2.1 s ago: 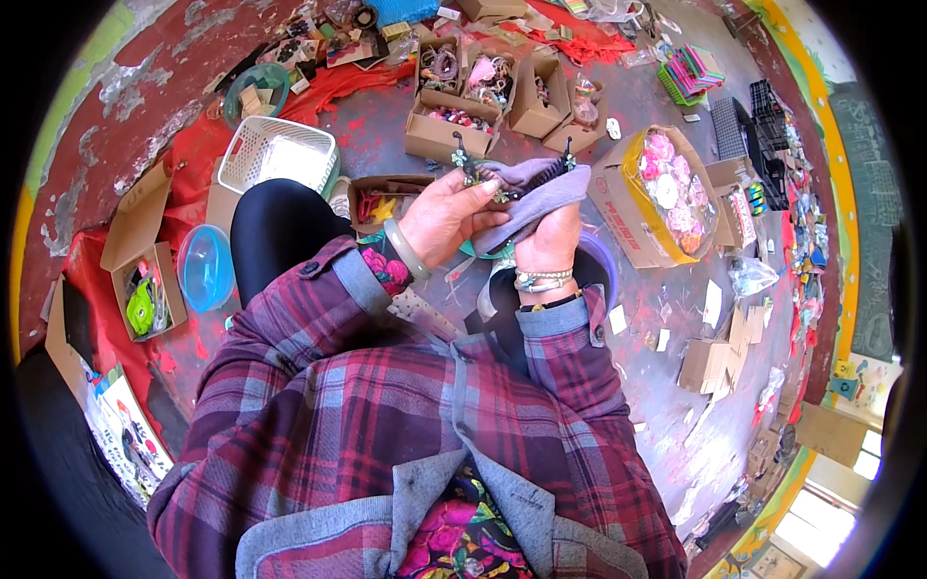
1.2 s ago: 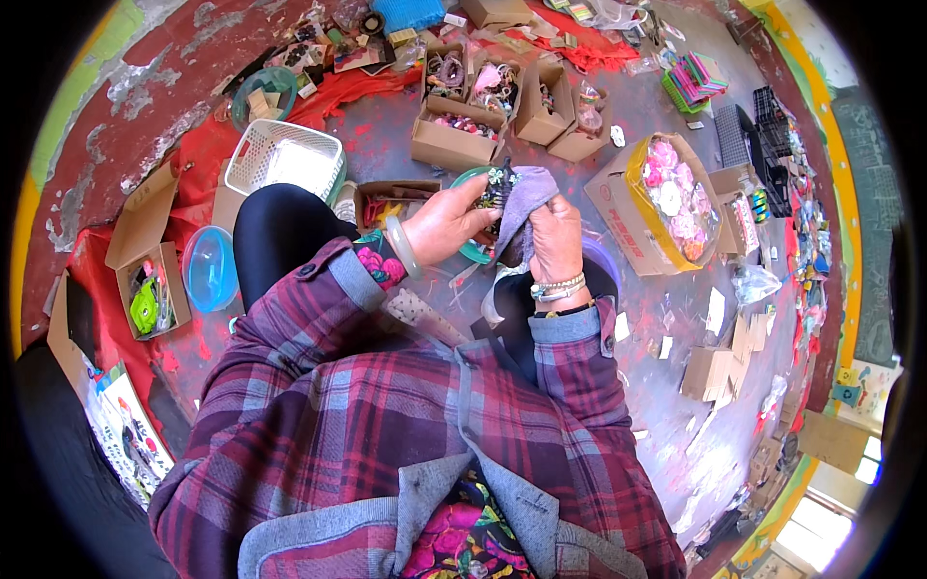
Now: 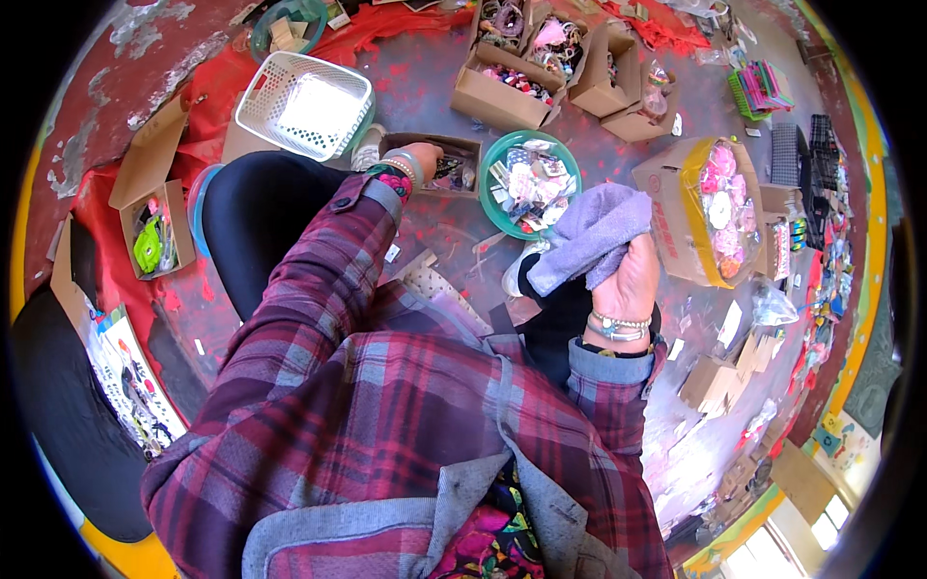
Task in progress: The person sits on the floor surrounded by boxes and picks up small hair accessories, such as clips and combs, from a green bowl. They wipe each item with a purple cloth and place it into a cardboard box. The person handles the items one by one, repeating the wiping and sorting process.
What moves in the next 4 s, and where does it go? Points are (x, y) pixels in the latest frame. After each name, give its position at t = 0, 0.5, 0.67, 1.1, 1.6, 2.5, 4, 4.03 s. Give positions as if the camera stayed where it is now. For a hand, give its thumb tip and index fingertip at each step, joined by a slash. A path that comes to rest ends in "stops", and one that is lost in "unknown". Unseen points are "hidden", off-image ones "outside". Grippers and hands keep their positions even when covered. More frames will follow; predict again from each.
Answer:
purple cloth: (591, 232) (593, 228) (594, 228) (593, 230) (594, 232) (679, 254) (692, 270) (692, 272)
left hand: (430, 167)/(440, 157) (433, 174)/(432, 174) (432, 165)/(430, 165) (430, 170)/(428, 168) (434, 171)/(431, 168) (438, 185)/(436, 182) (528, 175)/(524, 173) (533, 171)/(528, 170)
right hand: (641, 212)/(619, 196) (639, 205)/(614, 192) (643, 203)/(613, 193) (643, 206)/(612, 196) (639, 207)/(613, 197) (740, 296)/(729, 240) (742, 293)/(732, 258) (742, 292)/(732, 261)

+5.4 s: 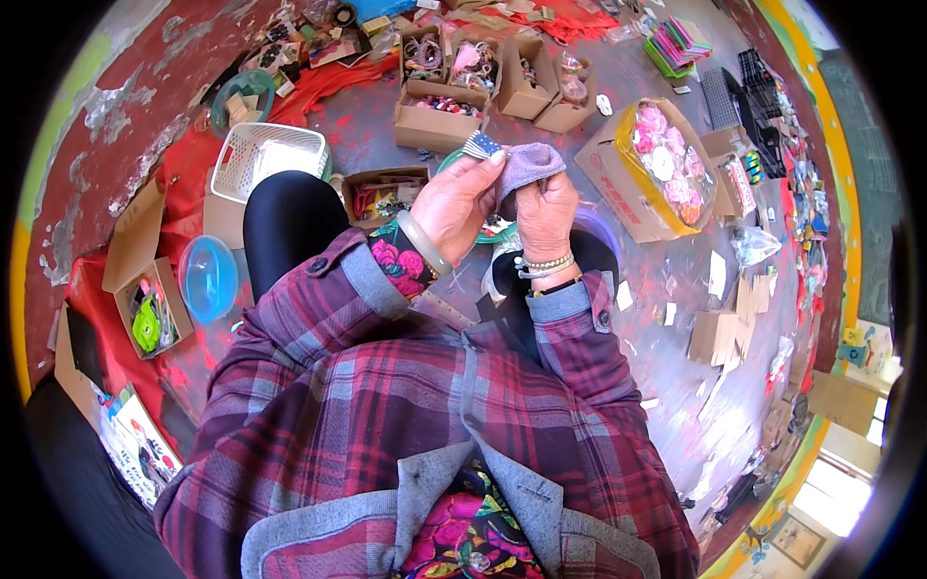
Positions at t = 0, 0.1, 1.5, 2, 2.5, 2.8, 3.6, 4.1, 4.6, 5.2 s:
purple cloth: (529, 165) (527, 165) (531, 186) (546, 198) (541, 201) (544, 206) (547, 198) (561, 217) (599, 239) (603, 231)
small blue patterned hair clip on a card: (484, 148) (482, 148) (492, 192) (498, 157) (478, 144) (471, 170) hidden hidden hidden hidden
left hand: (496, 157)/(513, 153) (493, 155)/(510, 152) (493, 207)/(502, 193) (473, 167)/(494, 165) (457, 148)/(493, 161) (463, 181)/(463, 179) (413, 104)/(414, 94) (406, 95)/(400, 102) (422, 108)/(424, 98) (432, 108)/(434, 104)
right hand: (519, 164)/(516, 152) (517, 164)/(512, 152) (527, 173)/(521, 163) (602, 162)/(582, 160) (589, 167)/(575, 163) (594, 173)/(578, 167) (598, 166)/(565, 160) (627, 192)/(596, 176) (669, 226)/(646, 205) (674, 224)/(653, 201)

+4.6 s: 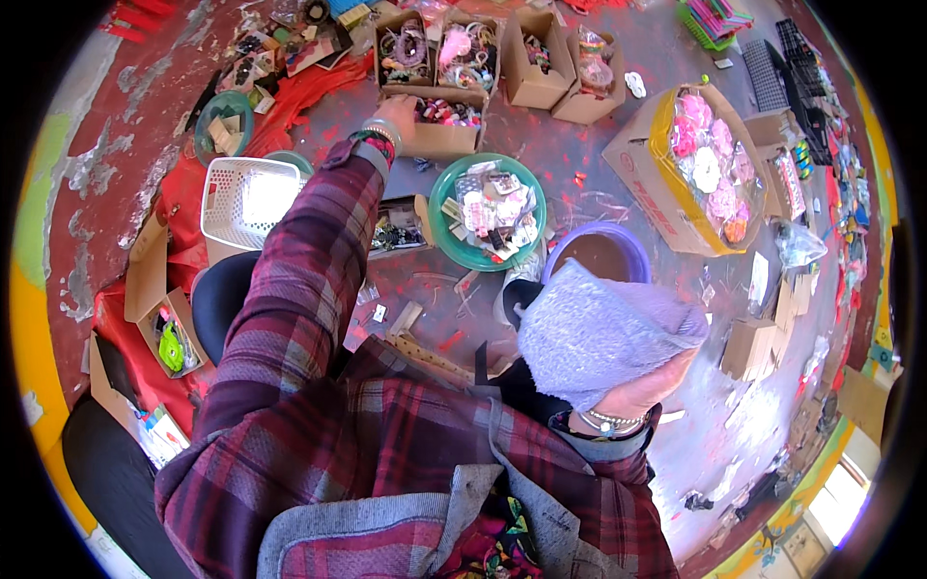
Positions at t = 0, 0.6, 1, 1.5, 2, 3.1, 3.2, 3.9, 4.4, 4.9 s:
purple cloth: (603, 336) (610, 326) (611, 325) (612, 331) (599, 327) (494, 274) (526, 239) (532, 287) (516, 286) (518, 289)
white scalloped card of pink clips: hidden hidden hidden (475, 198) (467, 212) (439, 340) (453, 348) (358, 213) (398, 220) (406, 223)
left hand: (410, 115)/(412, 101) (420, 115)/(424, 108) (479, 230)/(473, 233) (477, 212)/(475, 212) (460, 225)/(460, 224) (444, 359)/(477, 320) (426, 365)/(465, 325) (341, 224)/(339, 208) (383, 224)/(382, 216) (387, 223)/(383, 221)
right hand: (699, 330)/(675, 289) (706, 327)/(686, 286) (702, 319)/(679, 289) (708, 332)/(679, 287) (698, 314)/(673, 284) (488, 294)/(480, 256) (527, 255)/(519, 228) (592, 251)/(571, 235) (576, 245)/(555, 228) (579, 250)/(556, 234)

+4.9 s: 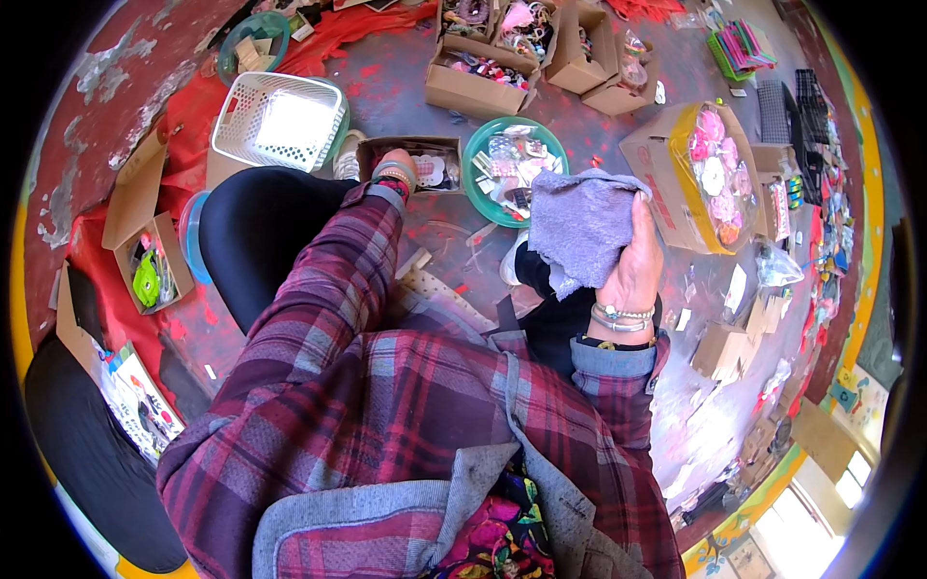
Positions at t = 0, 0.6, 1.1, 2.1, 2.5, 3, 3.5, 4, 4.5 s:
purple cloth: (582, 224) (657, 236) (662, 251) (665, 241) (667, 242) (574, 194) (557, 241) (540, 240) (550, 233)
navy patterned card with pink clips: hidden hidden hidden (535, 136) (536, 144) (522, 176) (533, 159) (525, 159) (488, 126)
clear clip packet with beige header: hidden hidden hidden (567, 150) (586, 171) (600, 176) (613, 181) (585, 171) (570, 154)
left hand: (410, 166)/(404, 165) (455, 160)/(449, 159) (489, 180)/(487, 171) (531, 150)/(547, 134) (550, 177)/(561, 155) (534, 167)/(553, 176) (557, 200)/(556, 169) (542, 188)/(562, 145) (525, 167)/(530, 127)
right hand: (642, 198)/(621, 183) (728, 253)/(712, 213) (732, 266)/(716, 226) (726, 261)/(707, 219) (688, 254)/(685, 219) (555, 216)/(568, 179) (593, 201)/(594, 179) (606, 203)/(570, 178) (612, 204)/(581, 174)

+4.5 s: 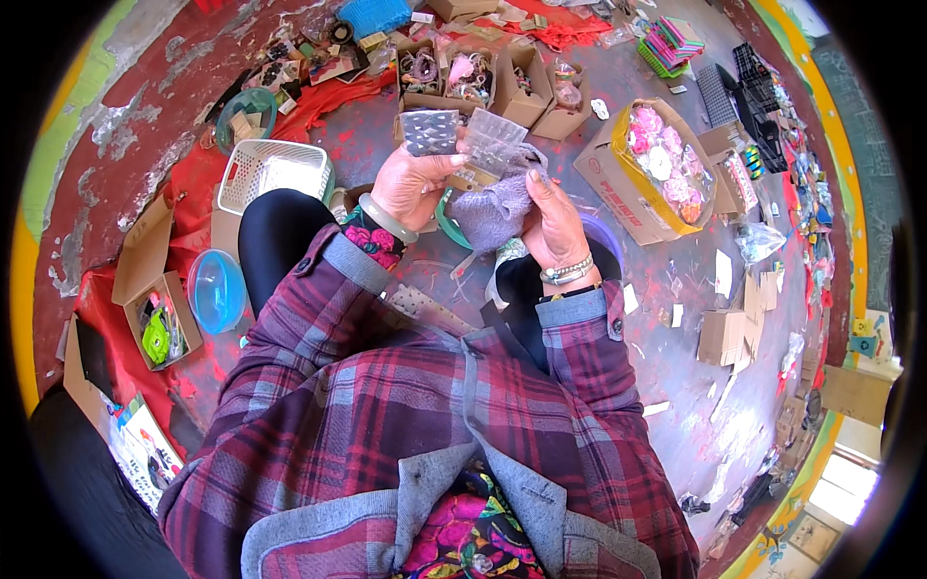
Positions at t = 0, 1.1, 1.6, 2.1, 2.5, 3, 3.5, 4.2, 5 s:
purple cloth: (494, 208) (535, 203) (504, 237) (508, 234) (504, 240) (505, 237) (514, 230) (507, 235) (502, 235)
navy patterned card with pink clips: (430, 136) (420, 133) (424, 135) (447, 147) (451, 154) (450, 156) (450, 156) (429, 149) (446, 153)
clear clip packet with beige header: (492, 143) (480, 140) (482, 152) (493, 174) (488, 181) (486, 183) (496, 184) (485, 182) (485, 180)
left hand: (460, 158)/(460, 132) (455, 159)/(452, 126) (454, 163)/(454, 131) (467, 168)/(471, 156) (475, 181)/(483, 166) (471, 185)/(481, 162) (469, 176)/(476, 163) (455, 168)/(459, 154) (465, 178)/(472, 163)
right hand: (533, 171)/(509, 161) (583, 165)/(552, 171) (502, 197)/(509, 171) (517, 184)/(516, 195) (508, 191)/(506, 203) (514, 181)/(505, 184) (540, 172)/(531, 175) (525, 179)/(516, 181) (518, 181)/(508, 181)

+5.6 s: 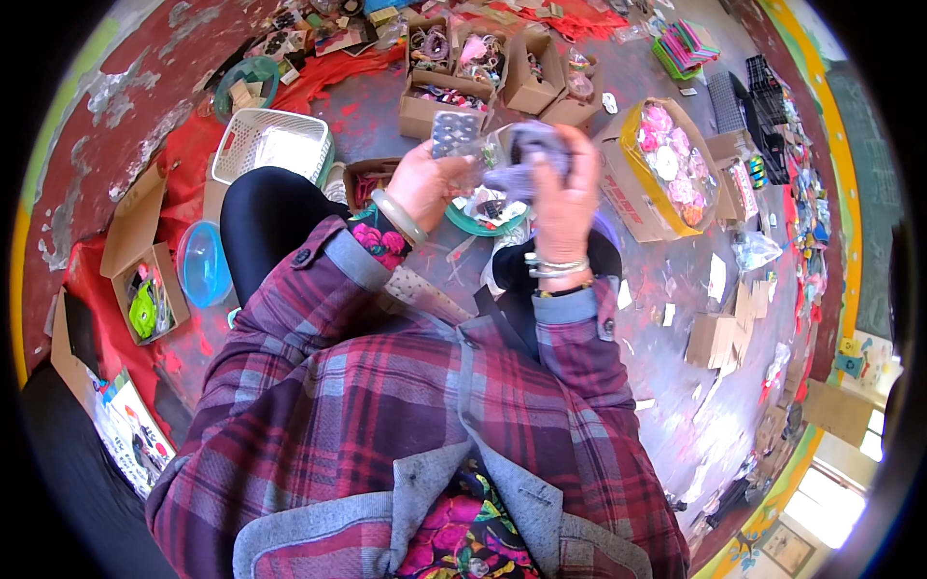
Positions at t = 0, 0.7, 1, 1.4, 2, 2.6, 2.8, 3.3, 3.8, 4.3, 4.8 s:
purple cloth: (527, 159) (476, 205) (504, 210) (493, 208) (497, 209) (512, 210) (511, 209) (508, 214) (504, 211) (507, 208) (626, 198)
navy patterned card with pink clips: (455, 138) (407, 119) (378, 133) (363, 158) (406, 150) (441, 172) (429, 165) (376, 165) (381, 175) hidden hidden
clear clip packet with beige header: (492, 149) (457, 126) (411, 148) (385, 181) hidden hidden hidden hidden hidden hidden hidden
left hand: (470, 159)/(474, 144) (425, 134)/(434, 117) (387, 152)/(388, 140) (367, 176)/(363, 170) (389, 129)/(412, 139) (413, 139)/(464, 150) (404, 135)/(445, 144) (365, 172)/(365, 162) (368, 184)/(369, 179) (383, 188)/(371, 176) (386, 198)/(378, 195)
right hand: (540, 156)/(557, 132) (492, 192)/(476, 175) (514, 185)/(503, 167) (506, 184)/(495, 168) (510, 185)/(501, 166) (534, 181)/(526, 162) (531, 182)/(526, 161) (527, 186)/(521, 165) (526, 185)/(516, 166) (534, 183)/(525, 162) (681, 207)/(664, 184)

